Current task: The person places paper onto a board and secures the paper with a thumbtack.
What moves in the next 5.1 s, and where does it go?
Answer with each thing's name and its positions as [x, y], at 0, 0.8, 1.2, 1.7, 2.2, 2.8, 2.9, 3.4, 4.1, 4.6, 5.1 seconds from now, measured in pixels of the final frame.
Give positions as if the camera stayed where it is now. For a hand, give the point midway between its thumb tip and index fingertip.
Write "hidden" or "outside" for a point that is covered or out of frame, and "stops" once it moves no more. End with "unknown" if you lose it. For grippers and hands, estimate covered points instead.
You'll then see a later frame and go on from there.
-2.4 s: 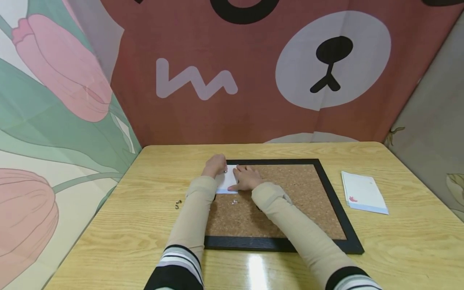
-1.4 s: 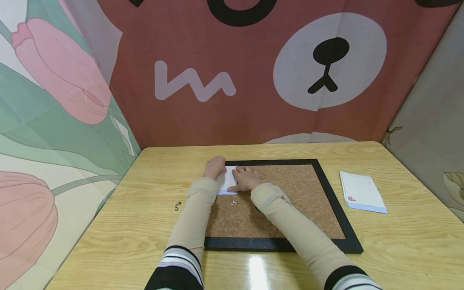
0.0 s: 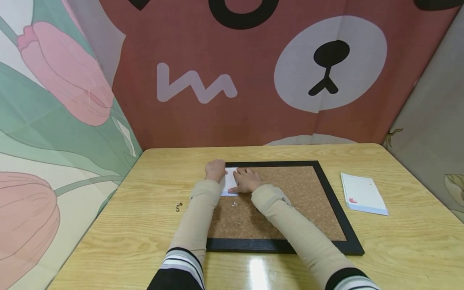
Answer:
left hand: [226, 173] [224, 178] [225, 182] stops

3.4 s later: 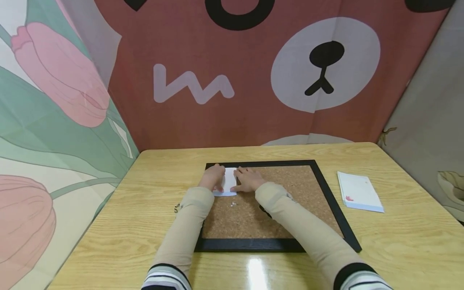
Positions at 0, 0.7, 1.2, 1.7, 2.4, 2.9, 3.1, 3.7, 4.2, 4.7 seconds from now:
right hand: [234, 181] [240, 183] [248, 184] [255, 183] [264, 181] [268, 180] [271, 180] [283, 180] [291, 181] [299, 176]

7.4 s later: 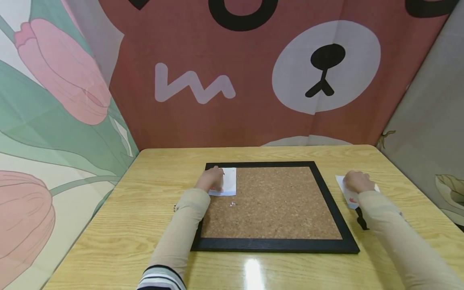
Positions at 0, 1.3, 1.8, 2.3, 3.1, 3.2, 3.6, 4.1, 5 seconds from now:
white note paper with blue border and pink motif: [357, 194] [355, 193] [354, 194] [355, 193] [357, 193] [357, 192] [355, 188] [345, 184] [327, 184]
right hand: [350, 183] [358, 190] [360, 189] [369, 182] [369, 176] [369, 174] [364, 169] [356, 166] [339, 170]

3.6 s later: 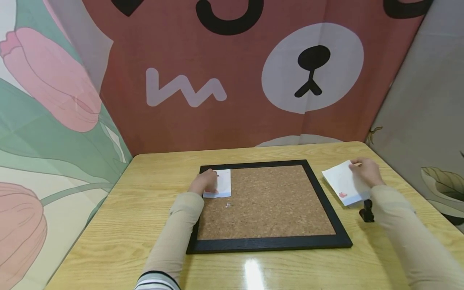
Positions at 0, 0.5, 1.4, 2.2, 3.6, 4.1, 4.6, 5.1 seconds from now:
white note paper with blue border and pink motif: [346, 183] [336, 179] [319, 180] [306, 180] [286, 185] [278, 186] [272, 188] [265, 192]
right hand: [354, 165] [346, 163] [330, 166] [319, 170] [298, 175] [293, 175] [287, 176] [279, 181]

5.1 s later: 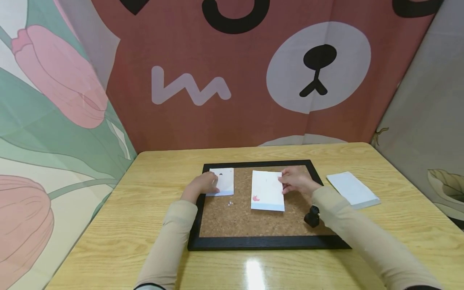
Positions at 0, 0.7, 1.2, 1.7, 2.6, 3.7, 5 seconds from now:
white note paper with blue border and pink motif: [268, 191] [258, 193] [249, 195] [244, 197] [232, 201] [220, 208] [218, 213]
left hand: [220, 189] [218, 186] [213, 184] [208, 185] [206, 190] [203, 194] [203, 193]
right hand: [282, 180] [272, 182] [262, 183] [258, 184] [246, 187] [233, 193] [231, 199]

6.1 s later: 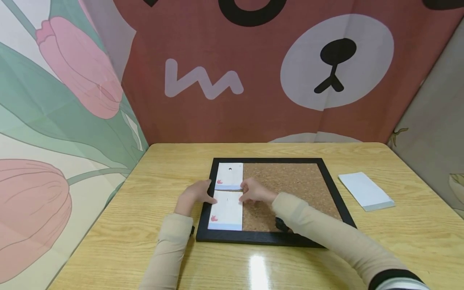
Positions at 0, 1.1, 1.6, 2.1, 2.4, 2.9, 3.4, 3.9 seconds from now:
small dark thumbtack: hidden hidden hidden [186, 200] [186, 201] [188, 199] [198, 191] [213, 189]
left hand: [216, 191] [205, 185] [193, 188] [189, 196] [187, 198] [187, 198] [196, 191] [213, 190]
right hand: [241, 196] [235, 212] stops

